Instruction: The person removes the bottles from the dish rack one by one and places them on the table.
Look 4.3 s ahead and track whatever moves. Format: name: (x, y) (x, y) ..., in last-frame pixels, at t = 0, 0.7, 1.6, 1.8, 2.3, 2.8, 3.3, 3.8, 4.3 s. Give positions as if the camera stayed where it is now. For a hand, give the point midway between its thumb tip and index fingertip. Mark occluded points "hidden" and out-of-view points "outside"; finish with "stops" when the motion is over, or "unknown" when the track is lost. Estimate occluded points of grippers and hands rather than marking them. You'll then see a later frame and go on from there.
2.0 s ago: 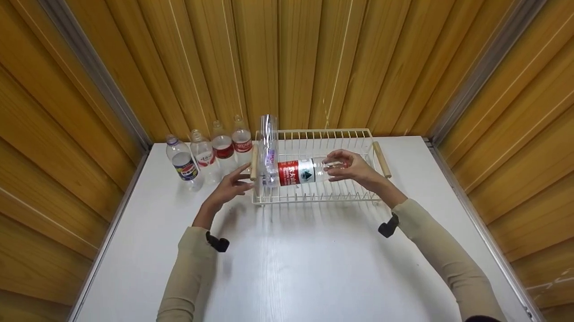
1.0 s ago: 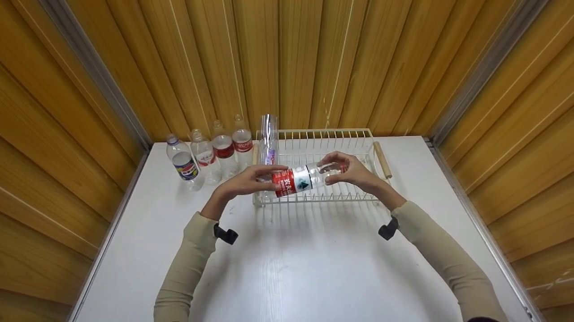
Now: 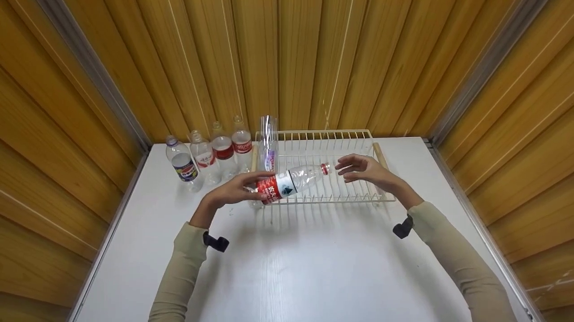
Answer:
clear water bottle with red and white label: (286, 184) (256, 175) (227, 176) (218, 176) (199, 187) (191, 199) (190, 201) (170, 193) (162, 178)
left hand: (276, 188) (248, 187) (231, 188) (226, 188) (209, 199) (199, 209) (200, 210) (180, 205) (171, 192)
right hand: (347, 173) (383, 159) (389, 167) stops

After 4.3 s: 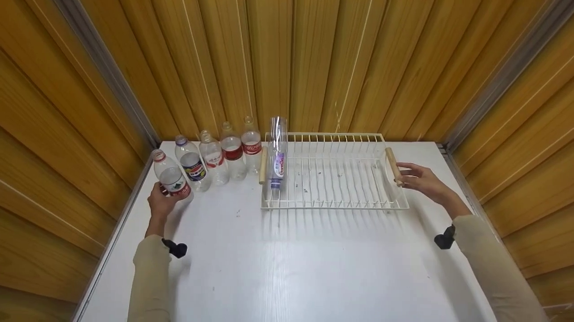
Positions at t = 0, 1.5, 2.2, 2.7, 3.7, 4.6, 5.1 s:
left hand: (179, 191) (174, 200) (200, 208) (234, 195) (268, 186) stops
right hand: (402, 175) (403, 175) (404, 175) (403, 174) (403, 175) (403, 158) (359, 156)

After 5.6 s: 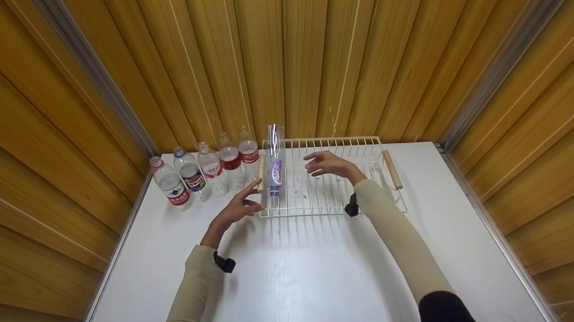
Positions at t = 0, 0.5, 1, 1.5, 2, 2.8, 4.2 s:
clear Ganten bottle with purple label: (275, 162) (275, 162) (275, 161) (275, 160) (279, 159) (325, 158) (318, 163)
right hand: (311, 167) (293, 167) (284, 171) (282, 174) (288, 172) (333, 178) (345, 175)

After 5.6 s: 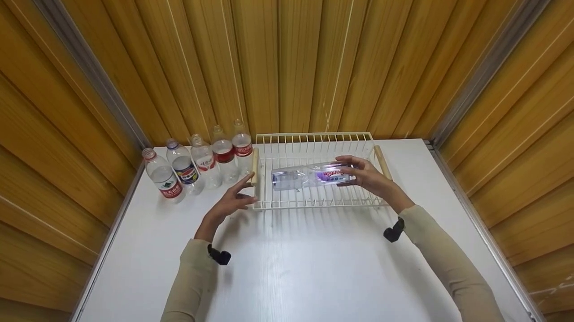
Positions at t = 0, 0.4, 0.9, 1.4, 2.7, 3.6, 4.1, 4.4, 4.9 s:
clear Ganten bottle with purple label: (313, 175) (313, 176) (314, 177) (310, 180) (306, 191) (297, 188) (259, 180) (237, 174) (215, 177)
left hand: (261, 189) (261, 188) (259, 187) (255, 182) (289, 202) (277, 202) (246, 200) (233, 198) (220, 203)
right hand: (342, 168) (344, 169) (344, 170) (342, 171) (336, 178) (351, 172) (386, 158) (391, 160) (391, 166)

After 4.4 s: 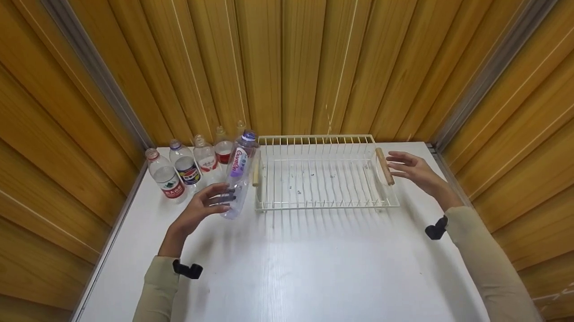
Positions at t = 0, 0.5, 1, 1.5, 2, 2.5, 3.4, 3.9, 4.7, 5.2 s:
clear Ganten bottle with purple label: (239, 175) (217, 178) (198, 184) (180, 196) (163, 207) (153, 207) (142, 194) (142, 189) stops
left hand: (234, 199) (222, 204) (208, 205) (191, 213) (175, 221) (163, 222) (152, 209) (151, 204) (152, 204) (148, 213)
right hand: (393, 163) (393, 169) (394, 170) (393, 172) (393, 172) (394, 172) (393, 172) (393, 172) (394, 175) (396, 179)

